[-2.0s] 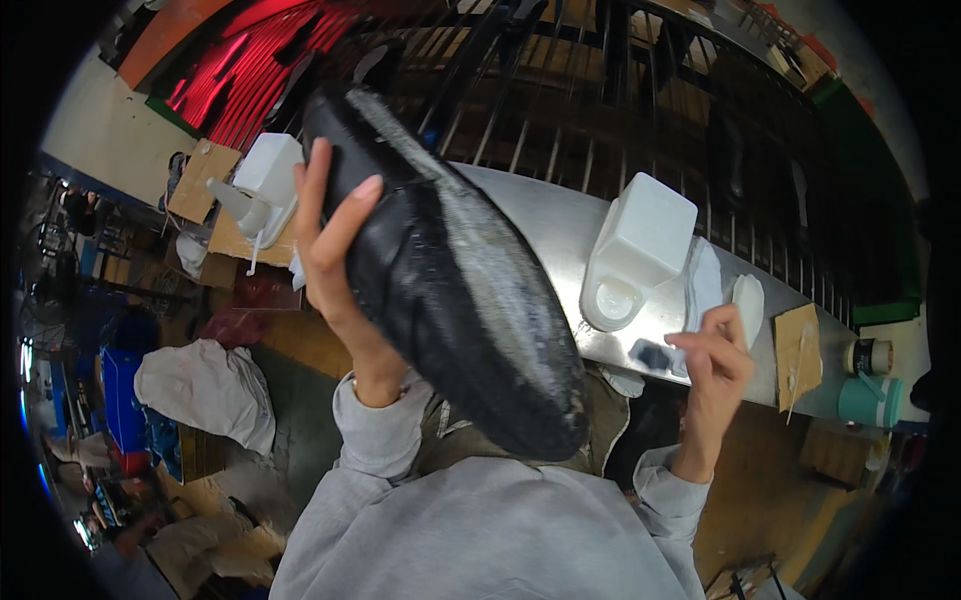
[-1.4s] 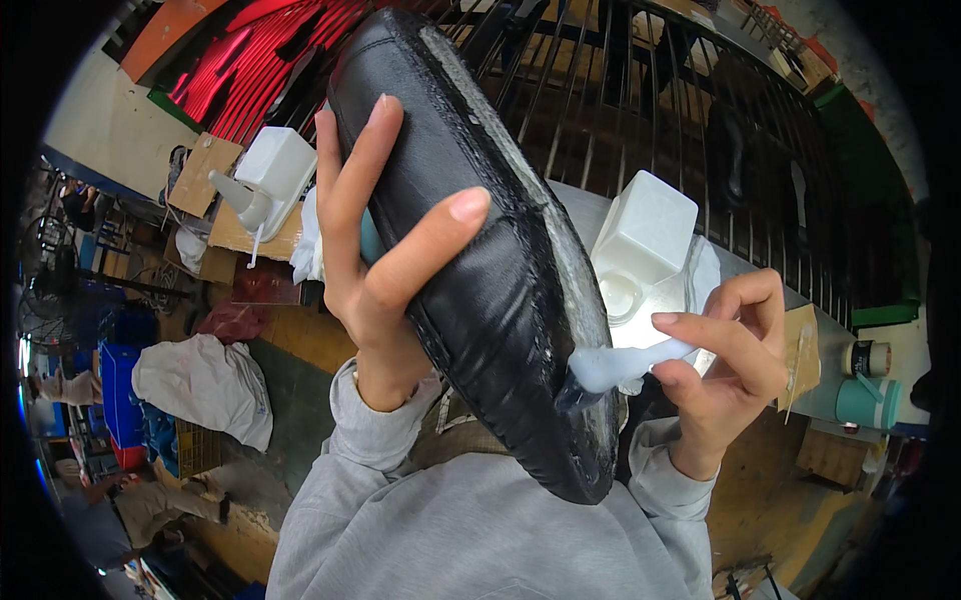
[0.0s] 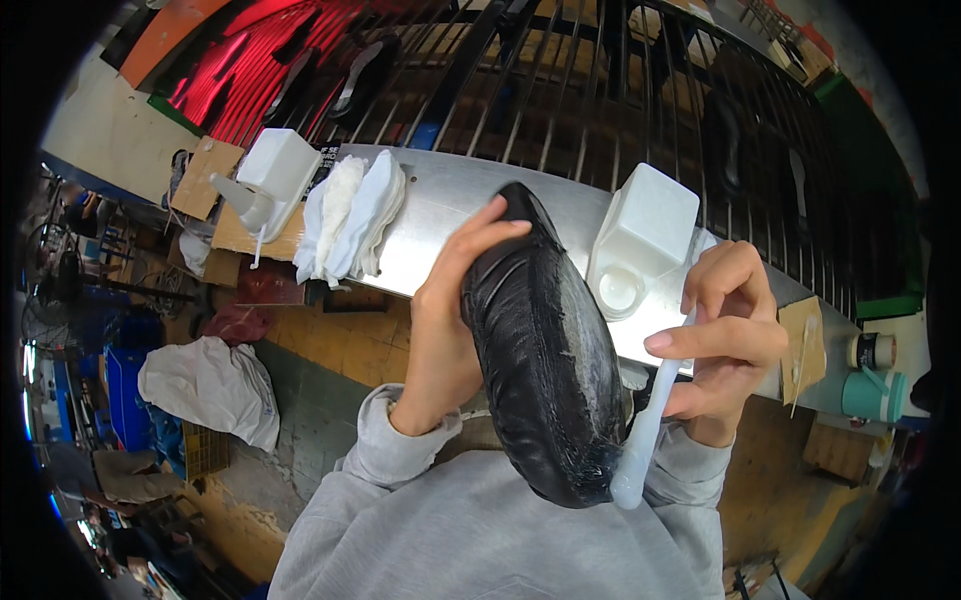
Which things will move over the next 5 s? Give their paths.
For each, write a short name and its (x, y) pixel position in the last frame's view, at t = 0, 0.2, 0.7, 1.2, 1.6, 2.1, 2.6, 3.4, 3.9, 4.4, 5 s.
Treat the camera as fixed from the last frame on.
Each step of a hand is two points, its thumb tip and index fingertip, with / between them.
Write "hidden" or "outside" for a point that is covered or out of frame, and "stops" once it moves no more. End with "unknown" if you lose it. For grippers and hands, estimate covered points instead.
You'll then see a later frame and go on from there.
black leather shoe on a last: (544, 352) (547, 380) (545, 401) (515, 397) (496, 349) (389, 276) (338, 286) (429, 280) (658, 311) (679, 328) (681, 232)
white glue brush: (650, 412) (624, 400) (597, 375) (599, 378) (642, 323) (770, 248) (719, 232) (725, 328) (742, 367) (779, 504) (772, 489)
white sole-shaped filler pad: hidden hidden hidden hidden hidden (689, 295) (689, 295) (698, 290) (695, 320) (706, 435) (713, 491)
left hand: (551, 319)/(527, 231) (567, 375)/(550, 274) (572, 427)/(627, 355) (575, 416)/(634, 361) (390, 391)/(482, 282) (308, 262)/(430, 202) (305, 226)/(364, 160) (397, 232)/(500, 190) (659, 227)/(716, 283) (669, 247)/(704, 296) (615, 121)/(722, 182)
right hand: (623, 430)/(652, 342) (603, 414)/(621, 321) (591, 384)/(605, 296) (607, 373)/(599, 327) (656, 320)/(658, 297) (754, 266)/(760, 262) (704, 255)/(711, 256) (694, 344)/(702, 334) (694, 378)/(700, 374) (727, 498)/(739, 490) (700, 499)/(721, 490)

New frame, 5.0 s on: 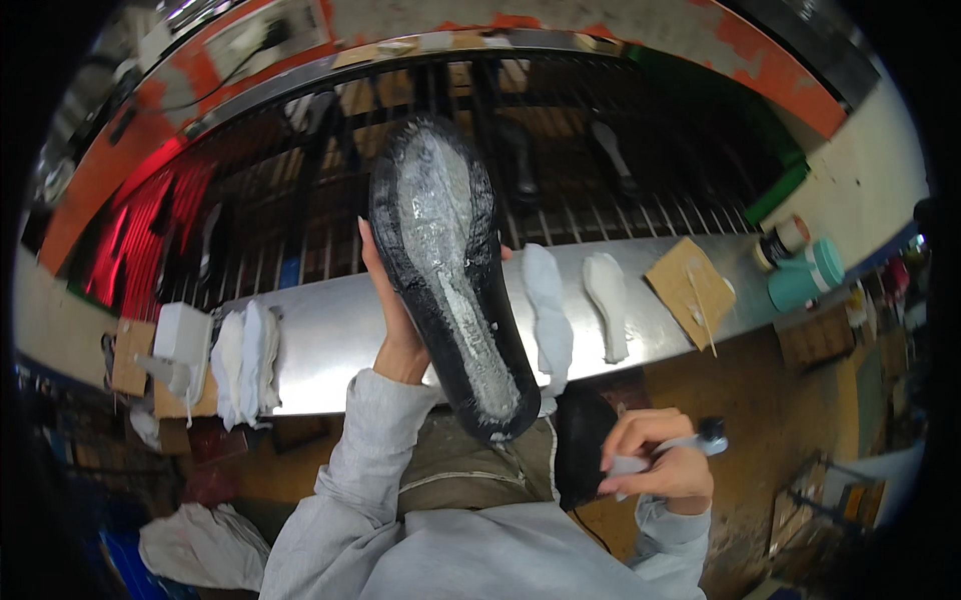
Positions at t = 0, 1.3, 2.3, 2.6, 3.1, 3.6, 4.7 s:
black leather shoe on a last: (451, 277) (355, 337) (354, 356) (348, 355) (348, 362) (373, 376) (263, 397)
white glue brush: (683, 442) (443, 231) (433, 441) (407, 460) (411, 364) (385, 184) (497, 340)
white sole-shaped filler pad: (628, 471) (295, 352) (331, 329) (330, 329) (350, 348) (369, 373) (232, 402)
left hand: (352, 226)/(477, 214) (255, 353)/(350, 273) (271, 324)/(348, 296) (271, 328)/(347, 301) (258, 329)/(332, 293) (278, 357)/(358, 319) (249, 377)/(308, 355)
right hand: (601, 486)/(622, 469) (309, 295)/(325, 199) (389, 414)/(366, 391) (375, 419)/(358, 400) (352, 412)/(371, 341) (341, 343)/(365, 203) (513, 349)/(514, 335)

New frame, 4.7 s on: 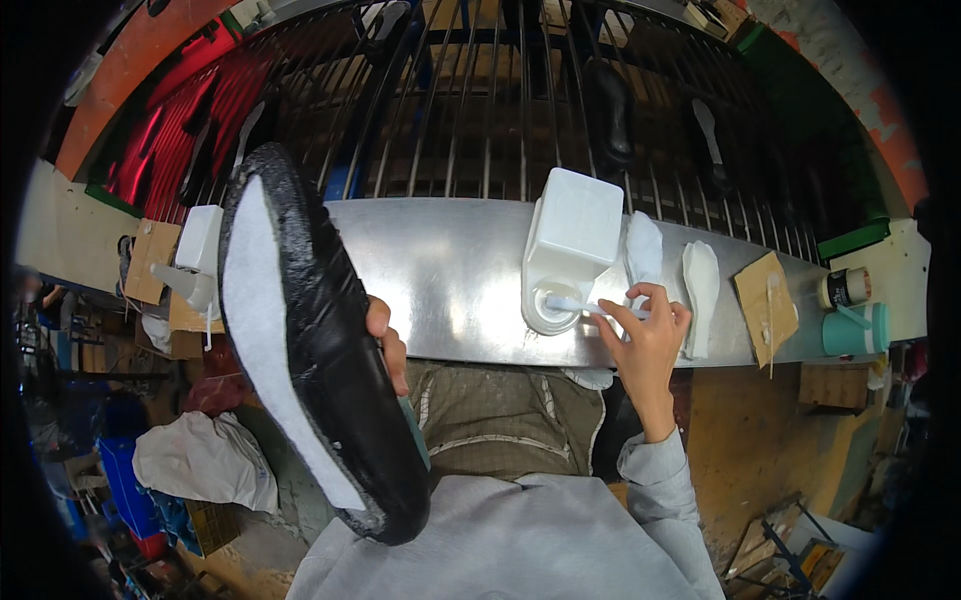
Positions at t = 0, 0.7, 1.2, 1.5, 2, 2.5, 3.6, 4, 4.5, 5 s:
black leather shoe on a last: (315, 345) (465, 338) (459, 340) (461, 341) (431, 332) (404, 330) (454, 111) (438, 103) stops
white glue brush: (589, 307) (548, 246) (599, 211) (584, 197) (505, 405) (521, 424) (701, 285) (702, 307) (748, 330) (686, 289)
white sole-shaped filler pad: (270, 345) (481, 335) (478, 347) (481, 350) (442, 317) (402, 307) (452, 101) (436, 96) stops
black leather shoe on a last: (611, 114) (611, 114) (611, 114) (611, 114) (611, 114) (611, 114) (611, 114) (611, 114) (643, 43) (353, 289)
left hand: (298, 316)/(385, 298) (306, 358)/(403, 286) (296, 364)/(400, 292) (300, 364)/(403, 294) (307, 308)/(398, 258) (298, 293)/(408, 254) (429, 144)/(465, 143) (631, 142)/(579, 88) (562, 70)/(568, 81) (281, 267)/(350, 199)
right hand: (602, 321)/(609, 307) (567, 291)/(584, 233) (606, 240)/(636, 183) (603, 254)/(629, 197) (528, 401)/(529, 355) (540, 413)/(537, 378) (686, 300)/(693, 294) (692, 314)/(693, 312) (738, 340)/(734, 340) (658, 311)/(669, 302)

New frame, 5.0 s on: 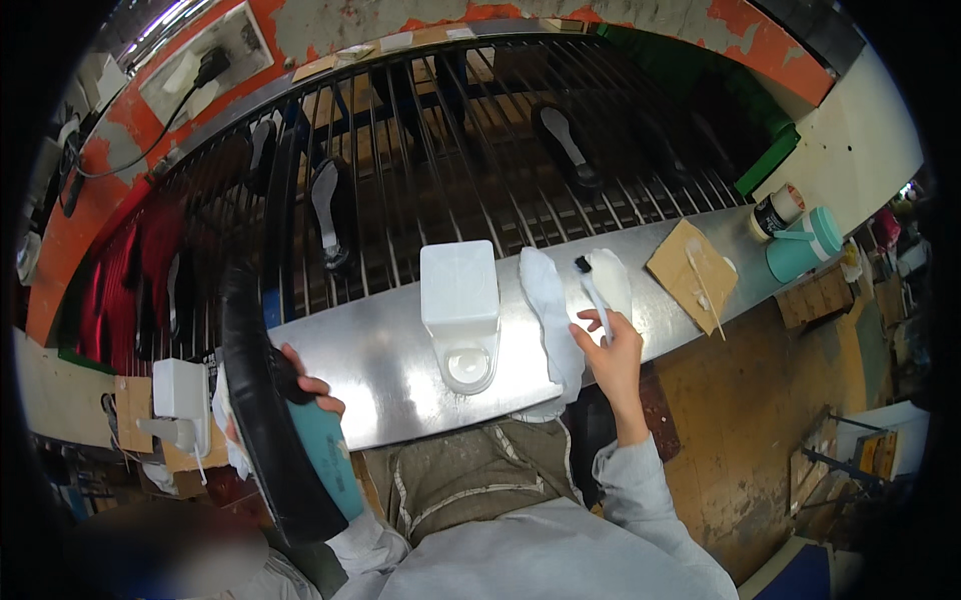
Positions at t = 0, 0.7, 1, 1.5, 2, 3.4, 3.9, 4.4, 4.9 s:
white glue brush: (596, 300) (576, 238) (520, 341) (494, 358) (509, 350) (498, 362) (502, 360) (480, 423) (410, 424)
black leather shoe on a last: (282, 412) (227, 476) (239, 478) (269, 480) (303, 452) (281, 481) (238, 503) (308, 426) (372, 413)
stack of pale blue filler pads: (551, 322) (551, 314) (530, 315) stops
left hand: (230, 407)/(261, 341) (188, 482)/(227, 428) (226, 494)/(238, 425) (208, 498)/(217, 416) (240, 494)/(280, 421) (220, 484)/(277, 399) (205, 541)/(212, 414) (346, 513)/(328, 416) (432, 550)/(406, 434)
right hand: (576, 332)/(585, 318) (565, 263)/(572, 255) (557, 342)/(546, 335) (511, 365)/(513, 350) (531, 351)/(535, 343) (522, 366)/(520, 351) (524, 362)/(528, 347) (483, 437)/(485, 390) (416, 444)/(413, 375)

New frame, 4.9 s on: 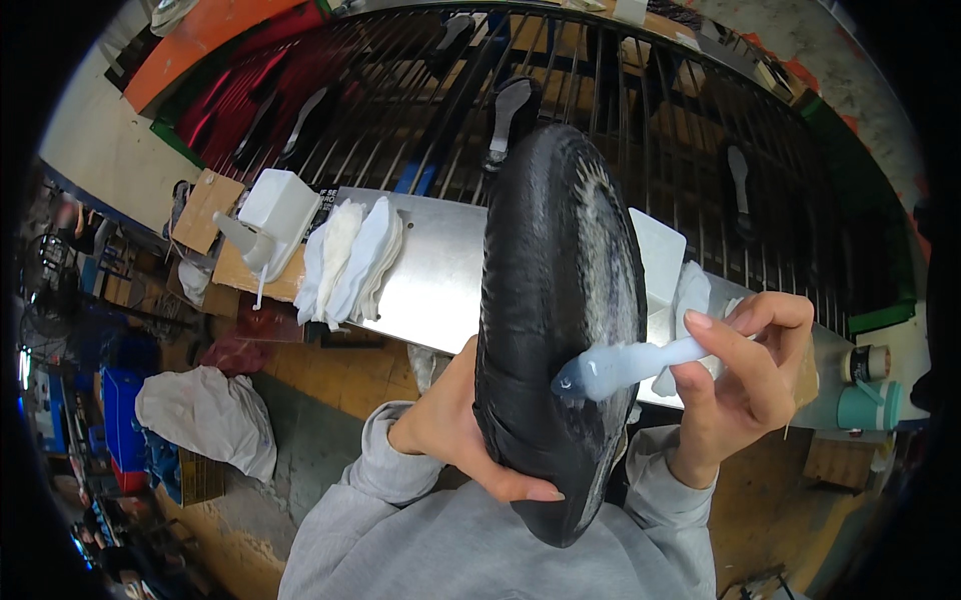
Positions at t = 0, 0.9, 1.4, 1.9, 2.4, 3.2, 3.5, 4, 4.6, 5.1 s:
white glue brush: (649, 360) (746, 316) (705, 413) (692, 432) (677, 447) (677, 440) (655, 410) (666, 437) (629, 427) (571, 406)
black leather shoe on a last: (559, 330) (601, 378) (597, 363) (580, 347) (549, 334) (478, 312) (480, 307) (489, 325) (516, 388) (488, 425)
left hand: (537, 496)/(572, 367) (564, 525)/(602, 368) (551, 532)/(612, 352) (536, 528)/(586, 345) (542, 510)/(575, 364) (446, 361)/(444, 252) (445, 352)/(448, 249) (460, 344)/(475, 257) (469, 284)/(531, 292) (503, 322)/(567, 339)
right hand: (631, 382)/(691, 316) (715, 330)/(772, 276) (687, 420)/(737, 340) (692, 434)/(730, 364) (674, 452)/(710, 387) (667, 448)/(689, 393) (653, 418)/(687, 358) (650, 444)/(680, 378) (618, 440)/(628, 374) (568, 408)/(561, 348)

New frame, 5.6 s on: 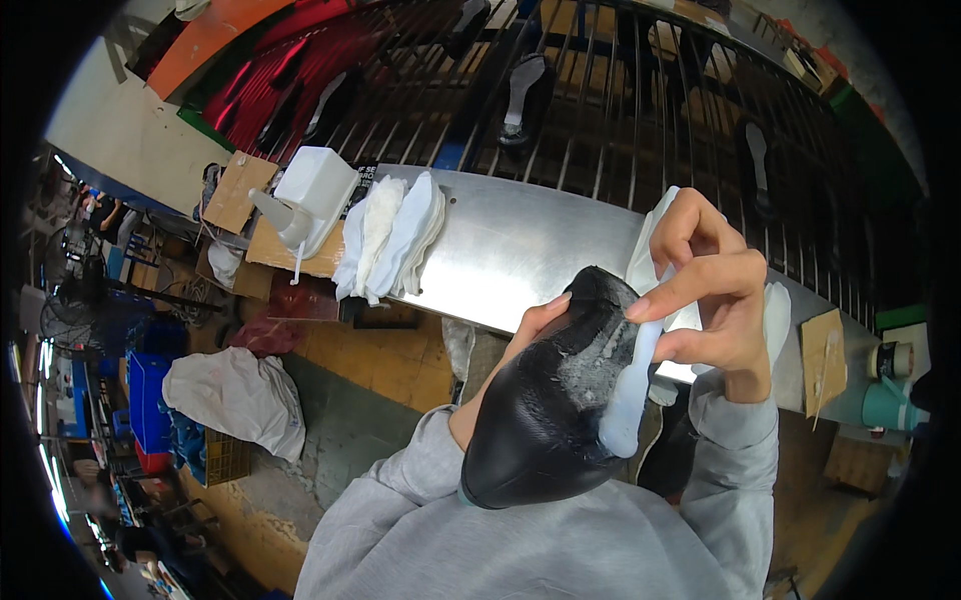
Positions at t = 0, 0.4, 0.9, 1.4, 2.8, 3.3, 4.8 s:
white glue brush: (640, 367) (623, 378) (631, 356) (673, 343) (689, 372) (733, 276) (724, 417)
black leather shoe on a last: (553, 397) (555, 410) (558, 407) (551, 395) (546, 235) (611, 265) (612, 266)
left hand: (553, 300)/(614, 317) (585, 336)/(643, 327) (582, 316)/(656, 319) (587, 331)/(652, 309) (492, 304)/(411, 162) (628, 339)/(601, 411) (644, 323)/(642, 390)
right hand: (643, 391)/(637, 313) (636, 392)/(620, 317) (636, 363)/(632, 310) (679, 353)/(679, 302) (676, 385)/(719, 333) (713, 304)/(773, 250) (712, 420)/(750, 348)

